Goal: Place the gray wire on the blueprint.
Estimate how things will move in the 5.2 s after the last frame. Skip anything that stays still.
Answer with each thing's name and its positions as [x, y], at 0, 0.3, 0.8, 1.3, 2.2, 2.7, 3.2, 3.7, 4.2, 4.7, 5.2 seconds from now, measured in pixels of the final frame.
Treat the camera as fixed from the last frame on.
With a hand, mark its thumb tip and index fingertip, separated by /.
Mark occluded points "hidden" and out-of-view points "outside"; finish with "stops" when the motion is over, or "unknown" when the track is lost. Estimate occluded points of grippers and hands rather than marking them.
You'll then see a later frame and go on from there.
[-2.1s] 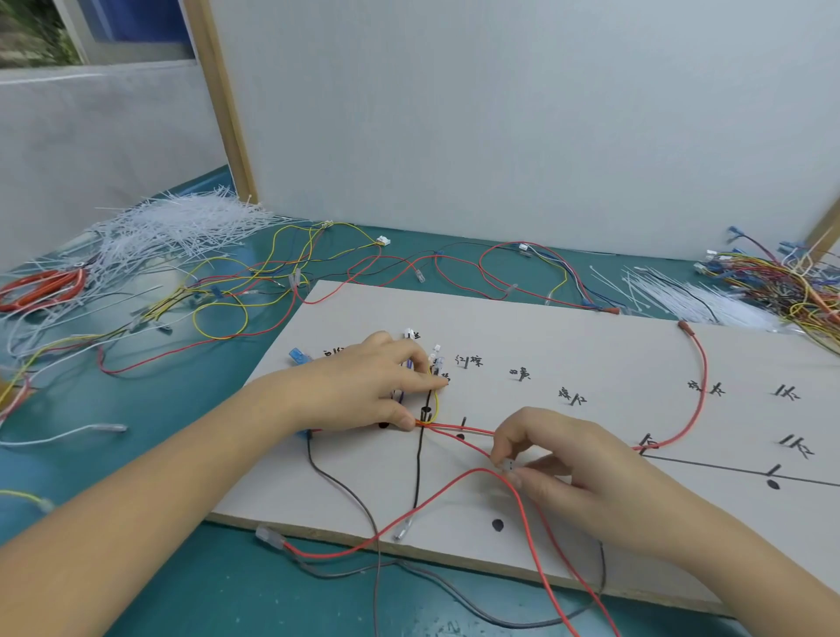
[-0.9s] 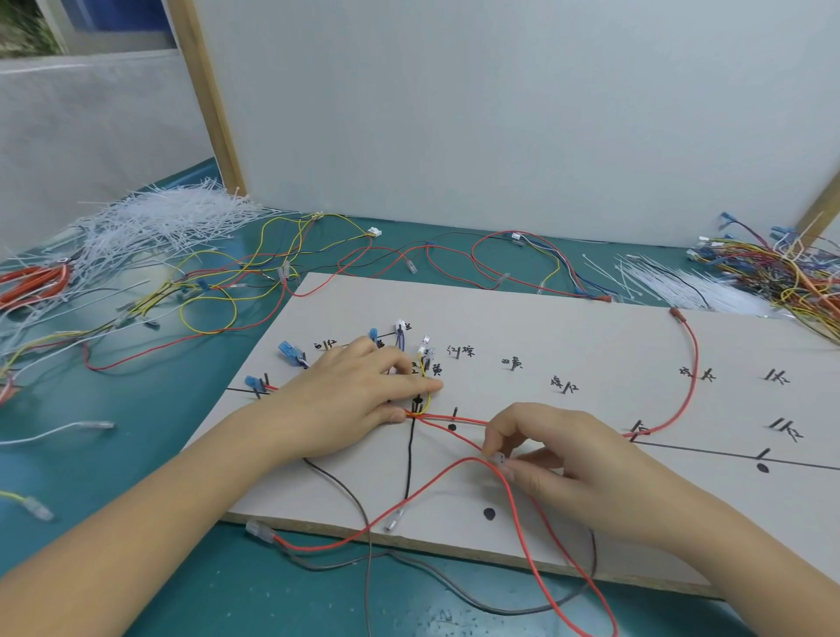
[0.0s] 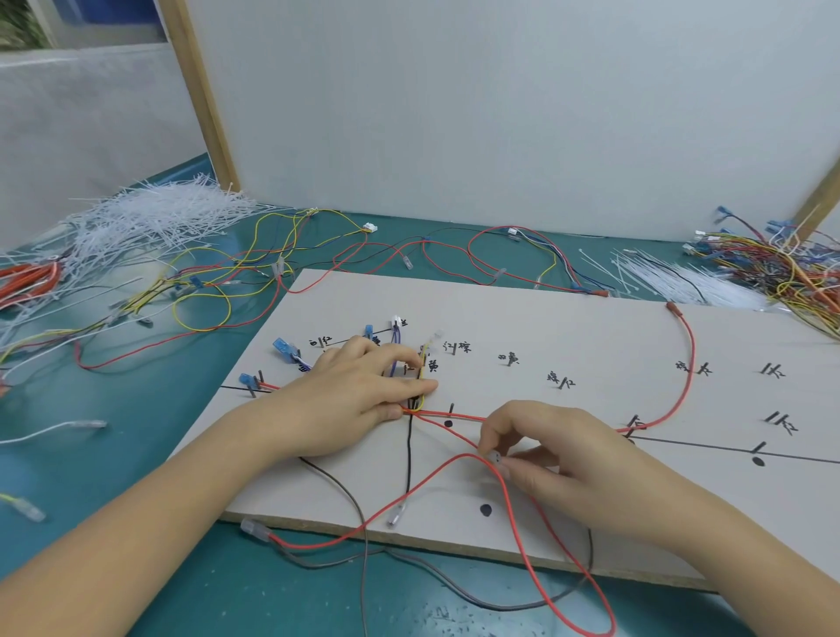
red wire with clear connectors: [500, 479] [504, 472] [477, 458] [407, 338] [313, 293] [376, 438] [373, 450] [367, 444] [371, 450] [377, 456] [437, 452]
left hand: [406, 402]/[443, 380] [405, 404]/[441, 387] [418, 402]/[445, 386] [416, 405]/[420, 360] [242, 274]/[245, 233] [343, 306]/[381, 323] [410, 346]/[405, 364] [401, 355]/[404, 362] [403, 380]/[409, 387] [391, 388]/[411, 406] [409, 397]/[413, 380]
right hand: [492, 454]/[483, 458] [495, 444]/[488, 445] [486, 402]/[489, 404] [431, 341]/[436, 344] [418, 341]/[432, 351] [425, 343]/[430, 357] [421, 342]/[429, 360] [407, 343]/[425, 347] [431, 346]/[420, 347] [404, 434]/[386, 429] [459, 448]/[443, 445]

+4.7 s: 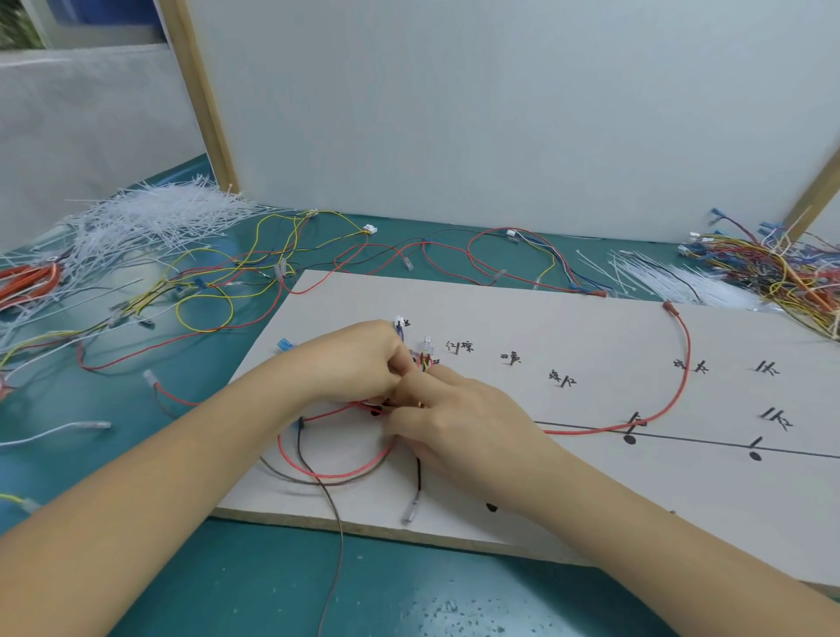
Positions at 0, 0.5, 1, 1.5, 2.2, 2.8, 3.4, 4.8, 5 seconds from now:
red wire with clear connectors: [383, 454] [442, 450] [453, 429] [495, 407] [483, 434] [473, 430] [438, 420] [684, 401] [689, 402]
left hand: [396, 387]/[416, 405] [414, 396]/[417, 379] [429, 421]/[436, 412] [439, 413]/[438, 415] [439, 410]/[441, 411] [440, 414]/[444, 414] [259, 403]/[269, 398] [485, 404]/[488, 415] [454, 443]/[465, 440]
right hand: [410, 432]/[392, 428] [466, 445]/[449, 442] [505, 431]/[485, 442] [543, 441]/[549, 449] [512, 438]/[508, 453] [511, 441]/[486, 444] [518, 428]/[505, 439] [651, 413]/[671, 396] [663, 424]/[685, 405]

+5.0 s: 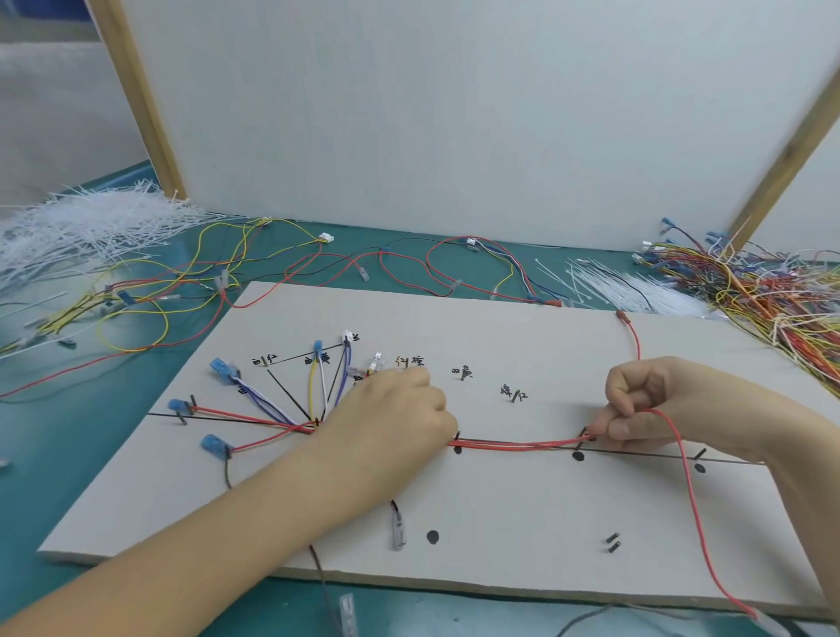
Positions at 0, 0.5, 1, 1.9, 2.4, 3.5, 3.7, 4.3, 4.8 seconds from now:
red wire with clear connectors: [630, 420] [625, 424] [611, 428] [616, 424] [619, 425] [545, 390] stops
gray wire with blue connector: [316, 562] [316, 562] [316, 562] [316, 562] [316, 562] [448, 376] [438, 375] [411, 398] [445, 491]
thin gray wire: [606, 608] [606, 608] [606, 608] [551, 600] [714, 310] [699, 354] stops
left hand: [400, 466]/[410, 463] [499, 432]/[514, 437] [519, 428]/[533, 433] [648, 556]/[624, 566] [718, 238]/[720, 250] [430, 371]/[470, 369] [418, 356]/[448, 354] [354, 441]/[348, 429] [373, 470]/[390, 456]
right hand: [611, 438]/[631, 420] [609, 444]/[626, 430] [624, 420]/[603, 435] [634, 425]/[623, 424] [621, 427]/[621, 424] [717, 279]/[718, 303] [475, 419]/[484, 416] [492, 394]/[472, 389] [606, 492]/[580, 509]

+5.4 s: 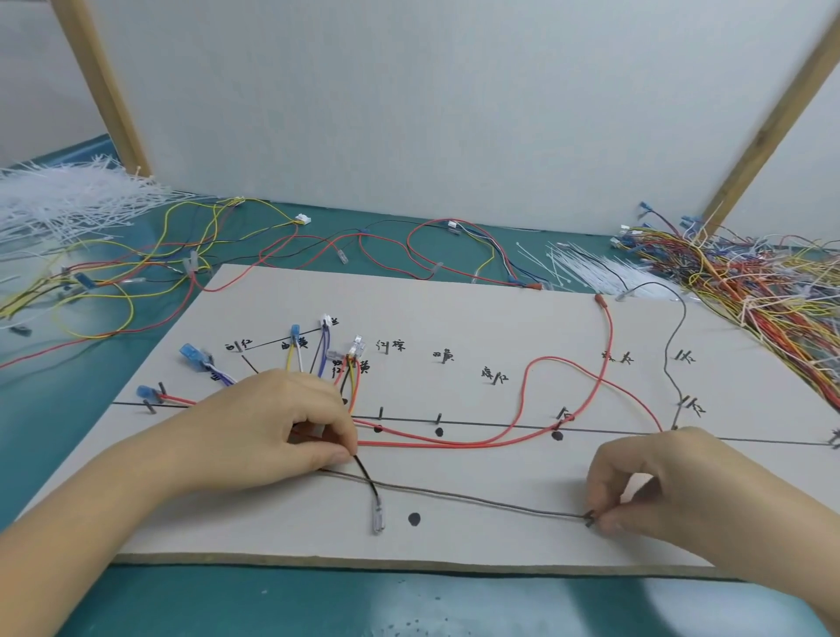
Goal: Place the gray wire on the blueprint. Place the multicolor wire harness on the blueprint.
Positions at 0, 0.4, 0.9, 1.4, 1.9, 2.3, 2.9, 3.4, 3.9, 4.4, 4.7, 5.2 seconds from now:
gray wire with blue connector: [420, 491] [420, 498] [396, 504] stops
multicolor wire harness: [171, 256] [171, 256] [171, 256] [171, 256] [274, 193] [304, 99] [366, 241] [372, 231] [366, 247] [373, 239] [381, 249] [379, 237]
left hand: [347, 454]/[369, 438] [346, 448]/[367, 439] [341, 420]/[361, 406] [261, 226]/[280, 229] [277, 189]/[283, 197] [318, 105]/[342, 101] [326, 340]/[340, 321] [286, 284]/[303, 283] [295, 277]/[350, 255] [296, 264]/[314, 279] [370, 296]/[305, 289] [277, 247]/[302, 268]
right hand: [585, 519]/[571, 500] [592, 524]/[575, 501] [565, 519]/[546, 478] [461, 364]/[460, 377] [462, 374]/[457, 387] [460, 344]/[455, 313] [480, 257]/[460, 245] [530, 244]/[519, 228] [529, 261]/[521, 242] [537, 253]/[530, 242] [539, 255]/[534, 245] [553, 255]/[551, 247]

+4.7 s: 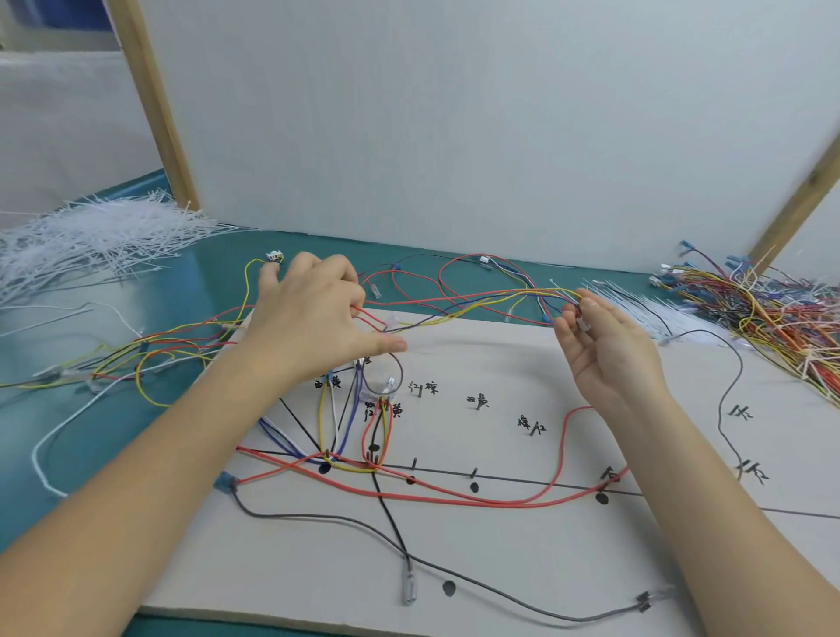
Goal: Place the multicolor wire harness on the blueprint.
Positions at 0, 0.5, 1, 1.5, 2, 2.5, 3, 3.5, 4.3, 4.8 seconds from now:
multicolor wire harness: [430, 313] [432, 306] [425, 315] [429, 325] [433, 290] [475, 315] [432, 319] [464, 289] [529, 284] [478, 310]
left hand: [406, 339]/[342, 330] [317, 290]/[341, 312] [308, 329]/[309, 341] [324, 380]/[320, 367] [257, 281]/[265, 291] [247, 238]/[252, 264] [414, 317]/[422, 328] [366, 289]/[372, 305] [336, 266]/[360, 259] [496, 302]/[478, 310]
right hand: [579, 299]/[574, 290] [594, 299]/[592, 292] [607, 297]/[605, 287] [642, 291]/[644, 279] [714, 295]/[717, 284] [761, 277]/[748, 259] [437, 324]/[427, 299] [538, 282]/[533, 300] [606, 241]/[591, 249] [482, 303]/[481, 284]

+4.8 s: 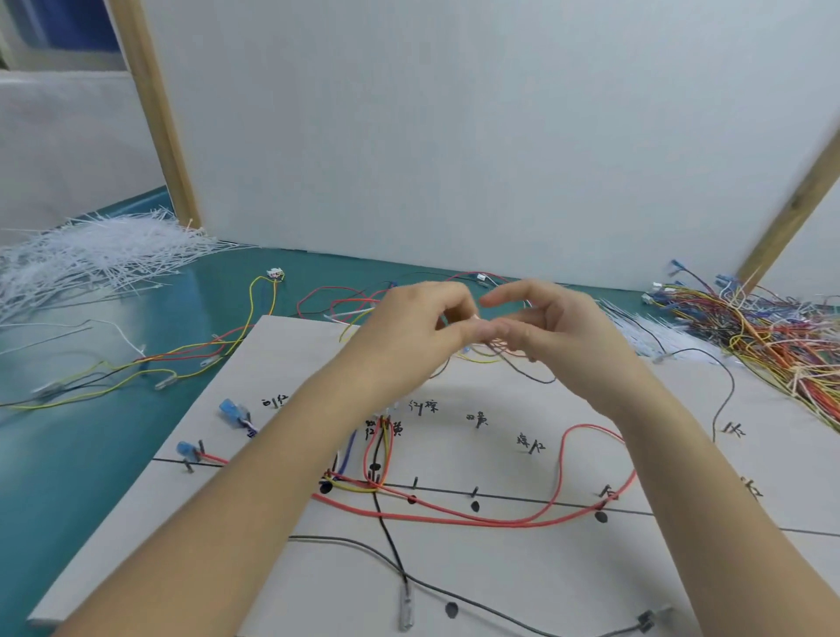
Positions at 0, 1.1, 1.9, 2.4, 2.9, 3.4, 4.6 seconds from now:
multicolor wire harness: [486, 339] [482, 364] [458, 320] [456, 320] [456, 311] [455, 312] [459, 326]
left hand: [495, 322]/[478, 330] [472, 332]/[474, 333] [379, 226]/[380, 237] [337, 219]/[340, 225] [344, 230]/[347, 237] [328, 225]/[330, 235] [358, 225]/[357, 233]
right hand: [482, 323]/[481, 305] [478, 337]/[480, 348] [624, 284]/[612, 282] [574, 325]/[577, 345] [552, 323]/[572, 308] [546, 328]/[559, 309] [528, 328]/[541, 318]

